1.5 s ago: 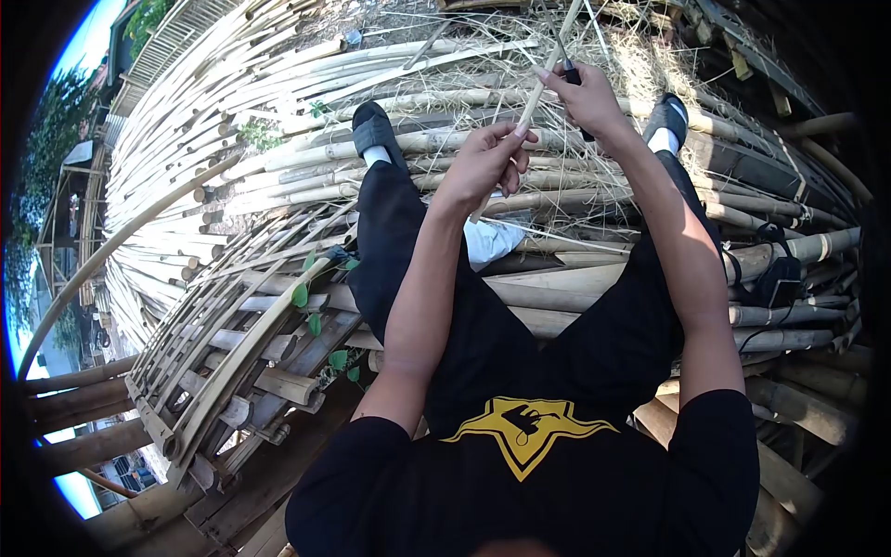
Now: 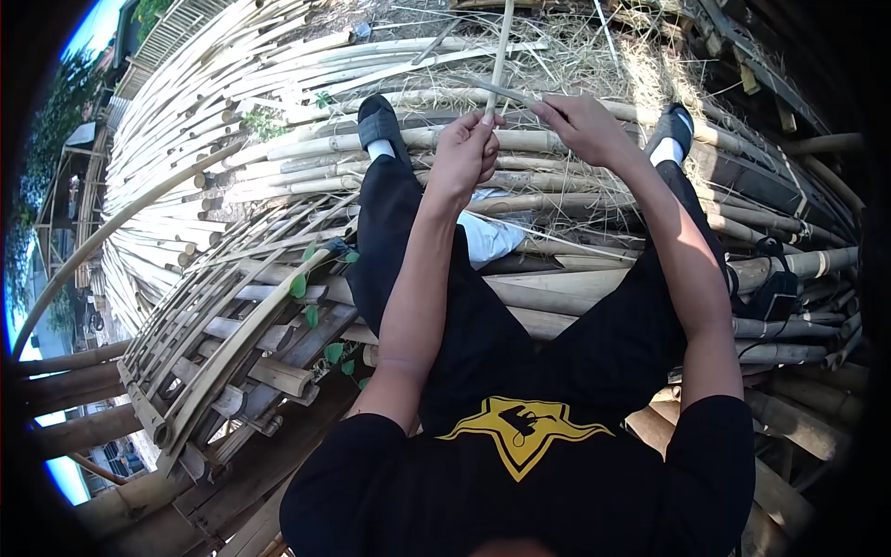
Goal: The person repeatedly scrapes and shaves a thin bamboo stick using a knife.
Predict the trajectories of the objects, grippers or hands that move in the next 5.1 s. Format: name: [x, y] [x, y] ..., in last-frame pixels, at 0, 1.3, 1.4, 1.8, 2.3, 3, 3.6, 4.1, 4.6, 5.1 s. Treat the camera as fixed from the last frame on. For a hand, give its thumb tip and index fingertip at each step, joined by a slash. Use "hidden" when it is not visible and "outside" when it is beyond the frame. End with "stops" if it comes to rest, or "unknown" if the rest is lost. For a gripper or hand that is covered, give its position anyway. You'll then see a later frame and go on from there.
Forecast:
thin bamboo stick: [496, 81] [507, 98] [509, 91] [559, 122] [523, 130] [501, 135] [543, 169] [496, 153] stops
black-handled knife: [533, 102] [607, 68] [643, 56] [617, 59] [561, 92] [606, 60] [588, 78] [535, 124] [631, 63] [538, 110]
left hand: [488, 116]/[503, 124] [499, 136]/[509, 131] [500, 131]/[513, 127] [541, 157]/[547, 166] [531, 128]/[543, 137] [503, 132]/[511, 145] [553, 141]/[562, 155] [513, 128]/[522, 137] [500, 132]/[511, 140] [506, 122]/[515, 130]
right hand: [539, 105]/[554, 114] [600, 63]/[611, 82] [636, 46]/[644, 69] [593, 54]/[598, 72] [552, 92]/[558, 117] [603, 58]/[613, 82] [564, 80]/[574, 96] [539, 129]/[555, 137] [627, 59]/[637, 82] [537, 115]/[552, 125]

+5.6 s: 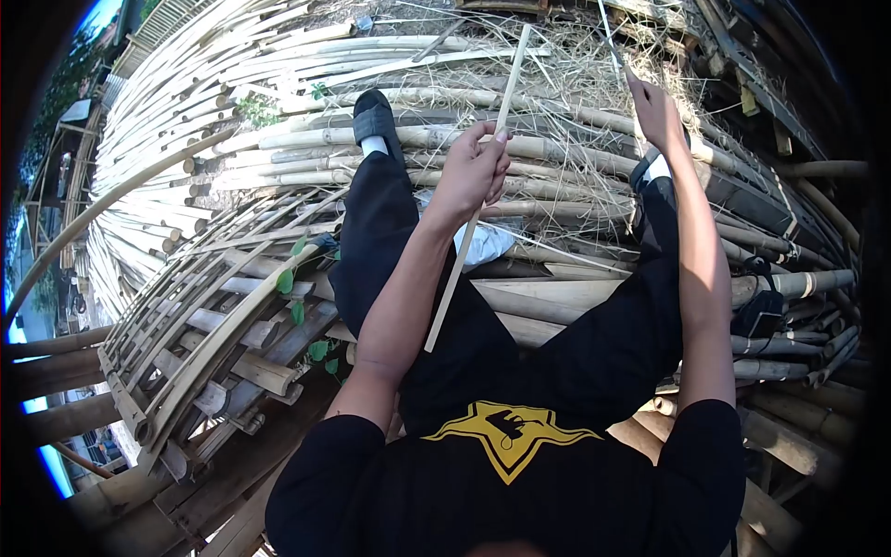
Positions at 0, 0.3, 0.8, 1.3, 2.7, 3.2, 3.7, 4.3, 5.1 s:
thin bamboo stick: [489, 167] [502, 177] [507, 176] [513, 185] [504, 189] [491, 182] [535, 164] [474, 114] [552, 65]
black-handled knife: [632, 84] [552, 129] [553, 136] [611, 101] [556, 141] [636, 93] [596, 89] [616, 76] [593, 88]
left hand: [506, 132]/[513, 140] [527, 139]/[523, 147] [532, 141]/[534, 145] [540, 152]/[545, 160] [524, 139]/[537, 154] [514, 128]/[528, 140] [544, 142]/[554, 156] [468, 129]/[451, 125] [497, 103]/[484, 108]
right hand: [627, 75]/[636, 101] [541, 138]/[568, 144] [550, 144]/[569, 148] [611, 112]/[617, 118] [552, 148]/[564, 151] [629, 96]/[636, 105] [562, 79]/[572, 101] [595, 76]/[608, 99] [560, 89]/[551, 96]

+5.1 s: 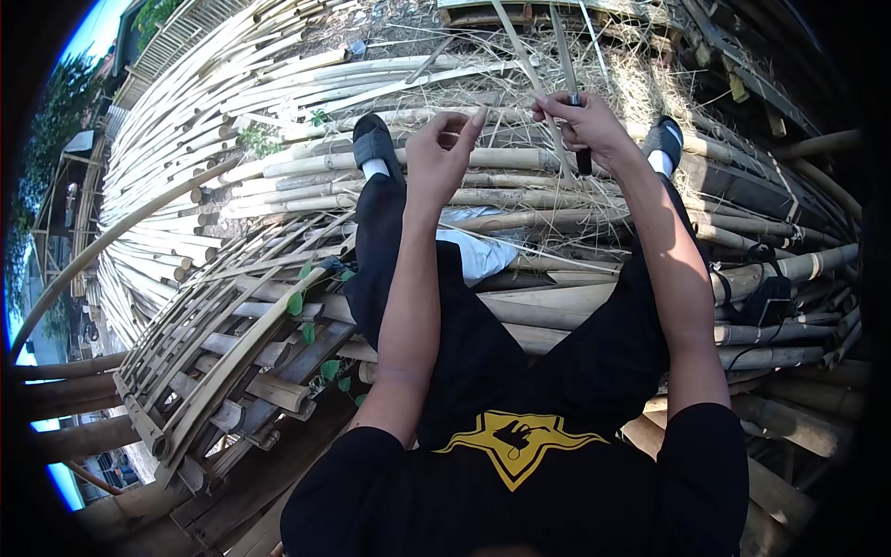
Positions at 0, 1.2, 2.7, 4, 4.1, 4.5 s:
thin bamboo stick: [532, 77] [519, 78] [567, 128] [520, 93] [517, 89] [542, 101]
black-handled knife: [574, 95] [527, 137] [634, 102] [528, 140] [524, 140] [577, 112]
left hand: [481, 120]/[471, 125] [501, 142]/[502, 150] [523, 185]/[526, 190] [504, 138]/[511, 152] [501, 138]/[508, 152] [516, 156]/[522, 171]
right hand: [541, 99]/[534, 108] [528, 147]/[541, 148] [632, 108]/[639, 111] [538, 151]/[546, 155] [534, 150]/[542, 155] [584, 112]/[589, 117]

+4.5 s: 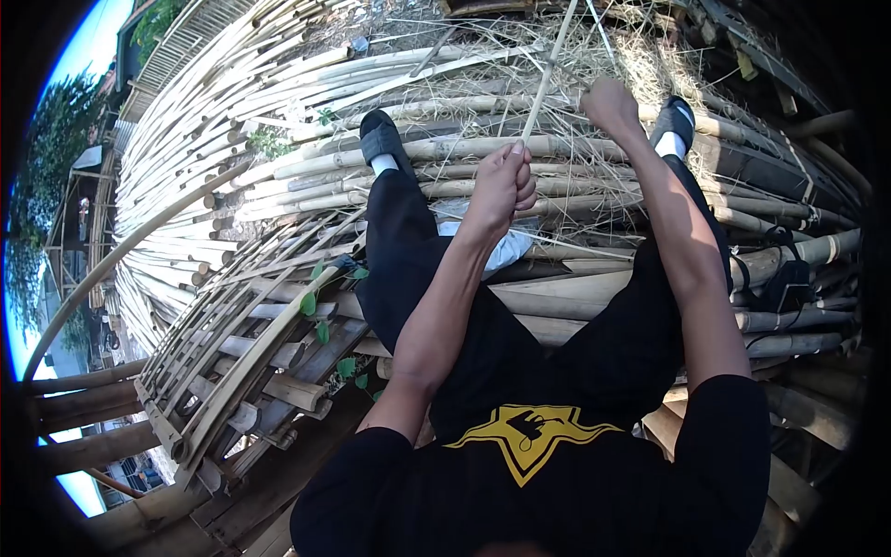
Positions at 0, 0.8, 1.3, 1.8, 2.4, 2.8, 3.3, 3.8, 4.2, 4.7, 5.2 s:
thin bamboo stick: [543, 86] [536, 81] [540, 81] [514, 70] [543, 99] [540, 104] [485, 85] [565, 96] [511, 93] [471, 96] [473, 102]
black-handled knife: [583, 96] [572, 89] [572, 90] [525, 123] [570, 99] [572, 99] [639, 73] [593, 78] [546, 101] [502, 114] [502, 125]
left hand: [520, 144]/[528, 160] [518, 139]/[526, 156] [514, 142]/[521, 158] [501, 131]/[507, 148] [520, 151]/[525, 169] [518, 155]/[523, 174] [475, 143]/[490, 158] [556, 151]/[567, 164] [511, 134]/[524, 144] [470, 122]/[484, 129] [473, 129]/[486, 138]
right hand: [590, 96]/[596, 100] [579, 101]/[585, 102] [587, 97]/[590, 98] [540, 134]/[547, 134] [582, 99]/[586, 101] [581, 99]/[585, 99] [627, 68]/[645, 84] [561, 79]/[575, 97] [525, 95]/[539, 109] [505, 122]/[519, 121] [505, 131]/[526, 137]

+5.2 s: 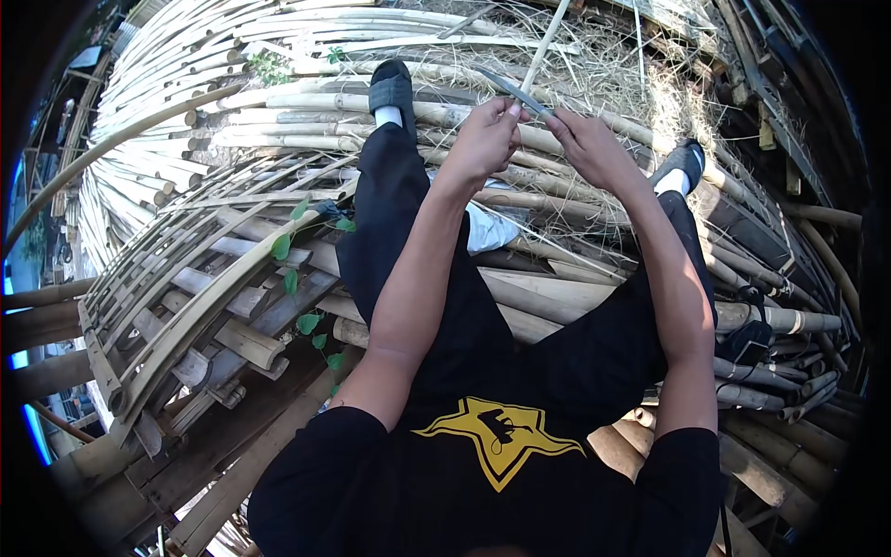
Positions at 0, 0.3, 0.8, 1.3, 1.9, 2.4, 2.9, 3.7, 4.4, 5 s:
thin bamboo stick: [528, 81] [530, 84] [539, 89] [536, 92] [533, 91] [526, 75] [543, 80] [540, 76] [552, 88] [579, 98]
black-handled knife: [544, 113] [540, 119] [564, 98] [552, 109] [566, 100] [560, 100] [577, 100] [569, 98] [577, 112] [586, 115]
left hand: [518, 107]/[528, 120] [525, 112]/[527, 119] [533, 114]/[539, 126] [528, 113]/[534, 125] [522, 118]/[529, 127] [520, 103]/[523, 126] [522, 107]/[512, 126] [524, 110]/[511, 128] [538, 123]/[528, 140] [557, 133]/[545, 151]
right hand: [549, 120]/[562, 132] [544, 122]/[556, 135] [568, 102]/[577, 111] [557, 113]/[567, 125] [564, 109]/[572, 117] [559, 104]/[576, 119] [572, 103]/[589, 112] [564, 100]/[583, 111] [576, 124]/[593, 133] [598, 121]/[604, 119]

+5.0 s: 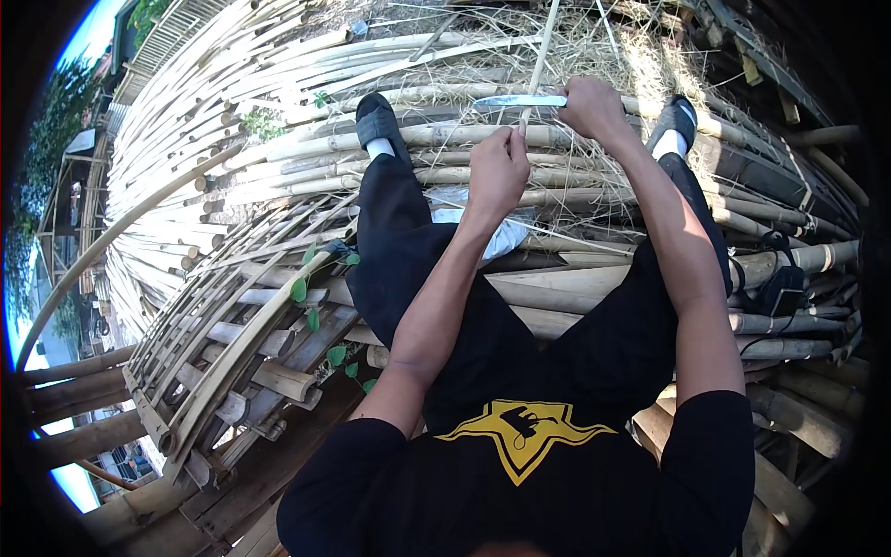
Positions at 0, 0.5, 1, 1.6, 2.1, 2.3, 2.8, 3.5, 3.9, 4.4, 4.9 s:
thin bamboo stick: [533, 88] [544, 91] [527, 113] [510, 111] [513, 118] [507, 115] [502, 112] [511, 112] [505, 111] [509, 111] [524, 120]
black-handled knife: [554, 102] [594, 61] [555, 90] [540, 123] [565, 85] [534, 127] [578, 76] [549, 98] [544, 109] [540, 117] [590, 62]
left hand: [521, 128]/[517, 149] [527, 134]/[524, 151] [524, 123]/[536, 138] [509, 116]/[520, 131] [511, 122]/[524, 135] [507, 118]/[519, 133] [505, 117]/[514, 126] [518, 120]/[523, 127] [506, 121]/[520, 127] [514, 118]/[524, 128] [520, 140]/[531, 149]
right hand: [567, 104]/[573, 100] [565, 48]/[576, 78] [530, 86]/[548, 112] [545, 132]/[558, 133] [569, 98]/[582, 105] [538, 134]/[548, 137] [580, 88]/[589, 93] [567, 103]/[575, 105] [554, 118]/[567, 121] [552, 121]/[560, 122] [564, 48]/[566, 80]

